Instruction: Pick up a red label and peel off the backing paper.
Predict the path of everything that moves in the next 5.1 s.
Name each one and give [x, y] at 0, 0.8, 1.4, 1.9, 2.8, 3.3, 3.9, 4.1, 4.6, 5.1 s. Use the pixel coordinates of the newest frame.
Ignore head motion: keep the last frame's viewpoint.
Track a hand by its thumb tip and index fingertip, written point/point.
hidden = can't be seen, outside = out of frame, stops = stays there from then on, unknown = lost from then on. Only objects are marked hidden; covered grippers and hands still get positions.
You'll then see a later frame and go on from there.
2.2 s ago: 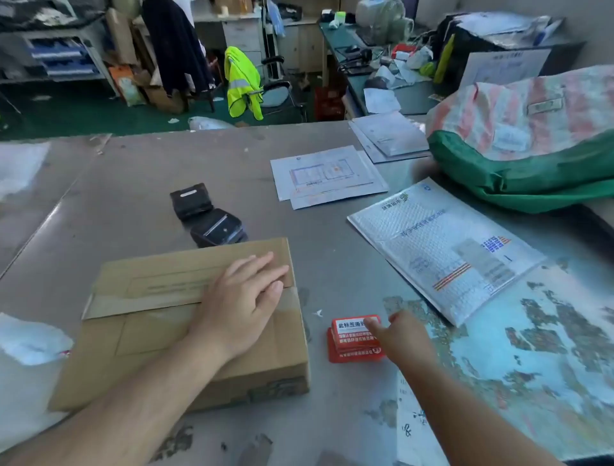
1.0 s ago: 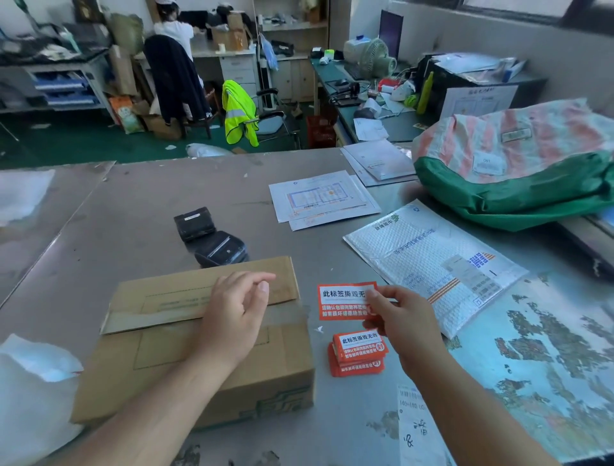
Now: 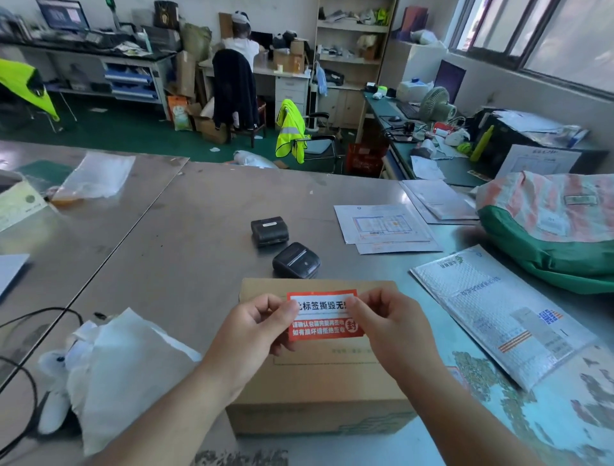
red and white seal label: [323, 314] [312, 301] [300, 293] [293, 298] [282, 311] [289, 318] [291, 319] [290, 319] [294, 319] [301, 309]
left hand: [296, 303]/[301, 319] [292, 287]/[307, 290] [278, 274]/[305, 284] [275, 284]/[298, 292] [270, 305]/[292, 305] [280, 302]/[293, 308] [278, 307]/[295, 306] [279, 310]/[293, 309] [283, 311]/[293, 312] [295, 301]/[306, 303]
right hand: [352, 297]/[357, 317] [325, 291]/[315, 296] [318, 285]/[296, 290] [312, 290]/[290, 294] [300, 309]/[280, 304] [302, 315]/[286, 306] [307, 311]/[287, 309] [308, 310]/[286, 309] [311, 310]/[289, 310] [314, 296]/[305, 328]

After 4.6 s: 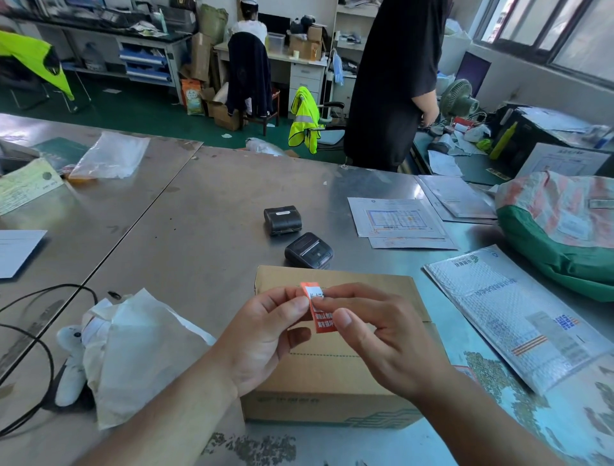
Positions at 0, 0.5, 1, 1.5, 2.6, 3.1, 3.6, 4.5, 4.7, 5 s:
red and white seal label: [319, 308] [326, 299] [329, 299] [329, 293] [335, 300] [327, 293] [329, 294] [348, 300] [340, 306] [330, 314]
white red-edged backing paper: hidden hidden hidden hidden hidden hidden hidden [315, 296] [317, 297] [305, 305]
left hand: [308, 300]/[317, 301] [320, 290]/[328, 293] [326, 292]/[335, 294] [327, 288]/[337, 290] [331, 293]/[333, 300] [338, 285]/[326, 310] [347, 295]/[333, 313] [301, 296]/[307, 298] [302, 287]/[313, 294] [322, 294]/[327, 296]
right hand: [341, 300]/[314, 299] [343, 286]/[332, 318] [348, 286]/[335, 315] [350, 285]/[326, 302] [374, 266]/[323, 294] [365, 271]/[324, 292] [347, 286]/[320, 296] [362, 292]/[364, 307] [354, 294]/[355, 310] [347, 298]/[342, 316]

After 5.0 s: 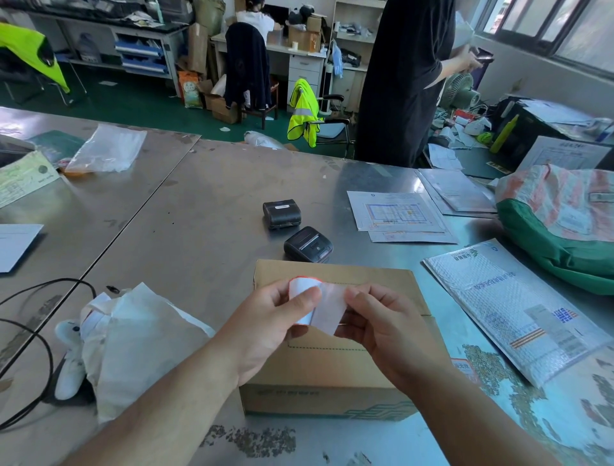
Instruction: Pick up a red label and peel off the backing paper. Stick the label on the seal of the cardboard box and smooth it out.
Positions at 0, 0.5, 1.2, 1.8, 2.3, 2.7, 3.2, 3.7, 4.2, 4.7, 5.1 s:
red and white seal label: [330, 307] [352, 296] [327, 300] [315, 314] [277, 267] [274, 270] [300, 277] [298, 287] [292, 297] [293, 299] [291, 304]
white red-edged backing paper: [304, 299] [263, 291] [237, 277] [274, 297] [221, 287] [216, 291] [227, 292] [228, 296] [233, 289] [244, 292] [247, 293]
left hand: [321, 288]/[327, 289] [251, 293]/[255, 286] [266, 257]/[276, 276] [312, 292]/[299, 300] [254, 261]/[252, 274] [248, 265]/[247, 277] [258, 286]/[251, 295] [260, 298]/[252, 301] [257, 276]/[258, 302] [269, 291]/[257, 307] [267, 297]/[253, 310]
right hand: [347, 292]/[342, 310] [369, 289]/[368, 297] [352, 283]/[338, 284] [329, 270]/[324, 295] [304, 285]/[301, 303] [298, 278]/[293, 294] [324, 281]/[315, 289] [322, 288]/[314, 298] [314, 293]/[317, 309] [316, 293]/[319, 311] [311, 293]/[322, 310]

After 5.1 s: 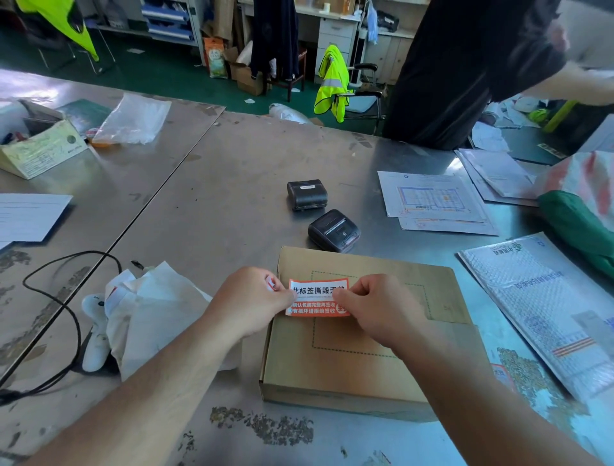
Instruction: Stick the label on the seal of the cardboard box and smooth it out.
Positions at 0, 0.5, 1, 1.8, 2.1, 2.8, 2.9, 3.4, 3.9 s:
left hand: [292, 289]/[276, 300] [292, 291]/[279, 303] [292, 292]/[277, 303] [299, 270]/[270, 287] [306, 302]/[270, 292] [294, 276]/[267, 291] [300, 296]/[268, 295] [308, 291]/[274, 295] [301, 275]/[272, 296]
right hand: [339, 287]/[350, 307] [335, 293]/[349, 310] [335, 296]/[351, 310] [336, 282]/[371, 302] [328, 309]/[366, 311] [334, 307]/[370, 311] [333, 322]/[369, 315] [331, 303]/[368, 312] [336, 291]/[371, 306]

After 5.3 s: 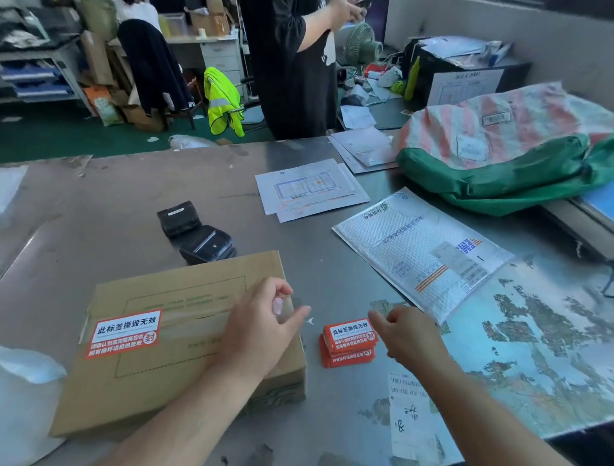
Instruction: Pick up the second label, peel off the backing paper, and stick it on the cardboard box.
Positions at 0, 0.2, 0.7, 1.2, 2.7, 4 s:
red and white seal label: [351, 333] [351, 333] [350, 335] [351, 336] [313, 293] [156, 317]
white red-edged backing paper: [277, 305] [279, 307] [268, 306] [269, 305] [234, 299] [91, 317]
left hand: [306, 308]/[289, 299] [300, 306]/[288, 295] [292, 298]/[282, 294] [291, 296]/[283, 293] [262, 278]/[275, 290] [120, 308]/[121, 329]
right hand: [375, 313]/[392, 336] [371, 317]/[387, 337] [355, 326]/[376, 333] [354, 328]/[376, 339] [328, 281]/[327, 289] [191, 309]/[185, 308]

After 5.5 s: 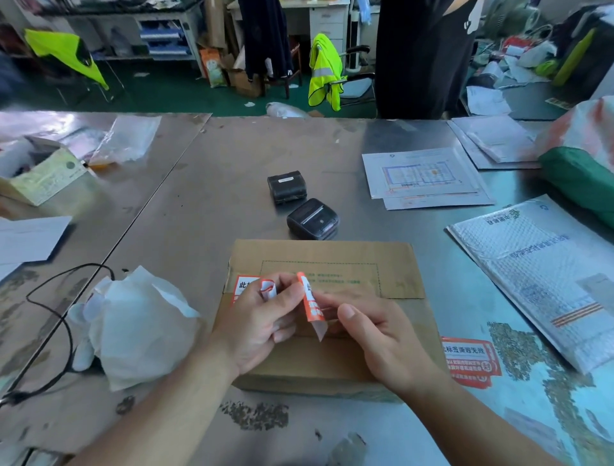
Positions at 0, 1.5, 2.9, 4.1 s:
red and white seal label: [311, 300] [307, 309] [305, 310] [331, 299]
white red-edged backing paper: [268, 287] [264, 295] [264, 295] [303, 281]
left hand: [308, 290]/[303, 299] [302, 300]/[303, 305] [297, 302]/[297, 305] [338, 284]/[336, 294]
right hand: [339, 302]/[311, 294] [334, 307]/[307, 296] [333, 307]/[308, 301] [365, 292]/[328, 301]

